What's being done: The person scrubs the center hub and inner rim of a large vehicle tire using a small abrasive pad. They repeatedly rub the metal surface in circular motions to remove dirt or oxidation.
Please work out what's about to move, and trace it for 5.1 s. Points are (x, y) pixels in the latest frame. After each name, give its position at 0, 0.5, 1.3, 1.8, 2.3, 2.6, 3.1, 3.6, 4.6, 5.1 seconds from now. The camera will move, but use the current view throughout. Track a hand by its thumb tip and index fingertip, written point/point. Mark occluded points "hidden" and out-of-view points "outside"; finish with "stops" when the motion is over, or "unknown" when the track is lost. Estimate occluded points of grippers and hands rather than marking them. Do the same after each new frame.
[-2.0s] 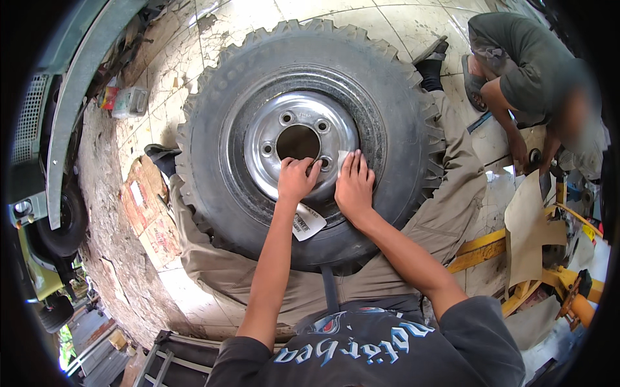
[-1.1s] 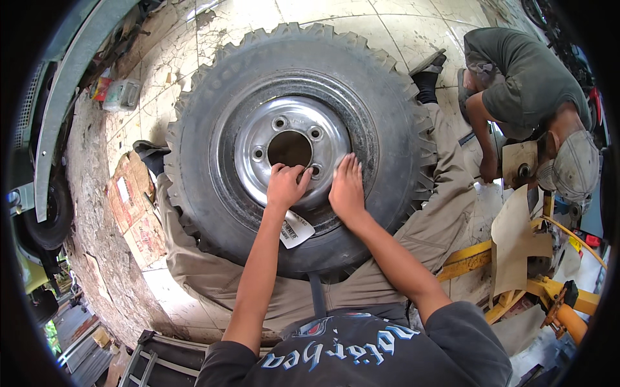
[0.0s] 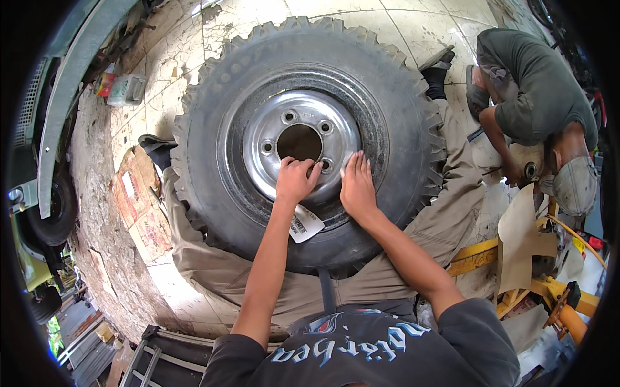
small reddish sandpaper piece: (351, 160) (348, 164) (353, 163) (351, 154) (352, 147) (351, 147) (347, 156) (344, 164) (399, 122) (388, 131)
left hand: (321, 166)/(313, 168) (320, 164)/(313, 165) (320, 166)/(313, 166) (321, 165)/(314, 166) (322, 165)/(314, 165) (322, 162)/(314, 164) (321, 165)/(313, 166) (322, 164)/(313, 167) (345, 129)/(341, 106) (336, 179)/(334, 154)
right hand: (345, 172)/(358, 153) (343, 175)/(357, 156) (344, 170)/(357, 152) (344, 167)/(357, 149) (344, 159)/(357, 139) (344, 161)/(357, 141) (342, 170)/(354, 148) (343, 179)/(351, 158) (408, 125)/(402, 117) (386, 138)/(390, 121)

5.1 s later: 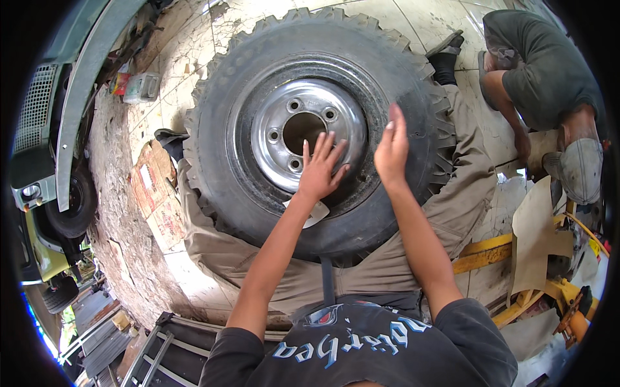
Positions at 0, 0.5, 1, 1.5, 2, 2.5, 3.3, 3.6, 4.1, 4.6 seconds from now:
small reddish sandpaper piece: (393, 116) (364, 131) (363, 137) (359, 147) (356, 147) (351, 139) (352, 109) (352, 106) (359, 110) (364, 115)
left hand: (344, 166)/(341, 141) (333, 152)/(326, 143) (332, 153)/(324, 146) (332, 152)/(325, 146) (331, 154)/(323, 147) (330, 153)/(322, 148) (334, 152)/(326, 148) stops
right hand: (391, 123)/(395, 106) (359, 153)/(364, 126) (357, 160)/(364, 132) (357, 167)/(362, 140) (358, 168)/(358, 140) (356, 154)/(353, 129) (360, 127)/(355, 105) (357, 124)/(353, 102) (360, 127)/(360, 104) (363, 130)/(367, 110)

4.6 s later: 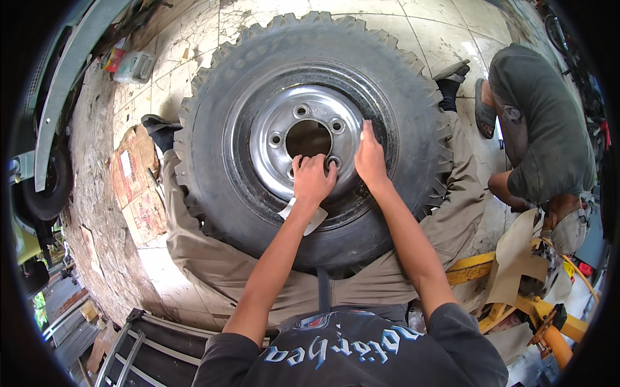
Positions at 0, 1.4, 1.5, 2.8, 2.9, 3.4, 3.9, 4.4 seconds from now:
small reddish sandpaper piece: (364, 131) (356, 157) (359, 151) (361, 105) (373, 95) (380, 122) (363, 130) (363, 109)
left hand: (332, 164)/(324, 160) (321, 160)/(320, 158) (321, 161)/(320, 158) (326, 158)/(324, 159) (328, 160)/(323, 156) (307, 172)/(300, 160) (320, 167)/(306, 169) (321, 151)/(306, 152)
right hand: (361, 145)/(367, 126) (352, 170)/(360, 149) (354, 166)/(362, 146) (366, 107)/(362, 100) (378, 96)/(374, 87) (391, 124)/(384, 114) (366, 135)/(359, 138) (367, 114)/(360, 120)

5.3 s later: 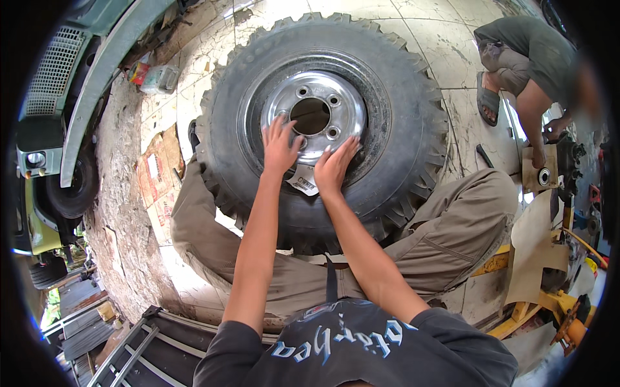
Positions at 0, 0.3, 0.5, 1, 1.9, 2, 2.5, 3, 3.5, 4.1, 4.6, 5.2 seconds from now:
small reddish sandpaper piece: (349, 147) (353, 143) (359, 131) (359, 123) (359, 128) (364, 124) (354, 137) (357, 124) (412, 96) (358, 146) (349, 151) (357, 141)
left hand: (303, 137)/(293, 121) (291, 147)/(273, 127) (293, 146)/(273, 125) (290, 147)/(272, 126) (324, 141)/(319, 139) (324, 140)/(320, 138) (317, 136)/(315, 136) (316, 138)/(314, 138) (321, 139)/(318, 139) (325, 134)/(323, 133) (310, 134)/(311, 129) (311, 133)/(313, 130)
right hand: (332, 146)/(354, 133) (327, 143)/(357, 134) (339, 135)/(364, 126) (344, 131)/(363, 116) (353, 131)/(366, 122) (359, 126)/(370, 119) (347, 142)/(360, 132) (347, 135)/(360, 122) (419, 95)/(419, 87) (355, 151)/(363, 141) (328, 152)/(353, 145) (346, 156)/(366, 139)

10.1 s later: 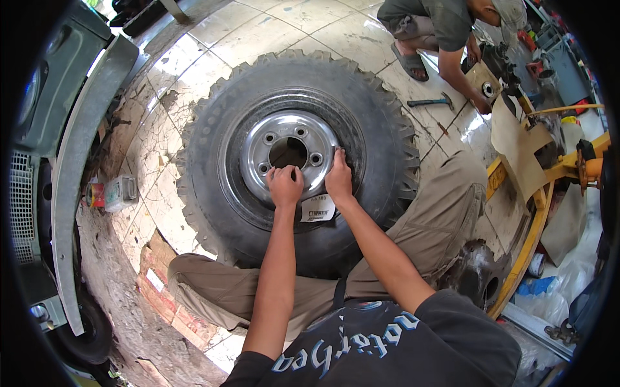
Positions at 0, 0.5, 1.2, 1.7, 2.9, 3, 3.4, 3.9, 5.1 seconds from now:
small reddish sandpaper piece: (337, 153) (337, 156) (335, 168) (336, 157) (333, 163) (335, 156) (335, 165) (337, 163) (335, 160)
right hand: (336, 167)/(339, 148) (336, 170)/(339, 150) (334, 180)/(337, 159) (332, 174)/(338, 154) (332, 176)/(336, 155) (334, 174)/(337, 153) (333, 182)/(337, 160) (334, 178)/(337, 157) (331, 183)/(338, 157)

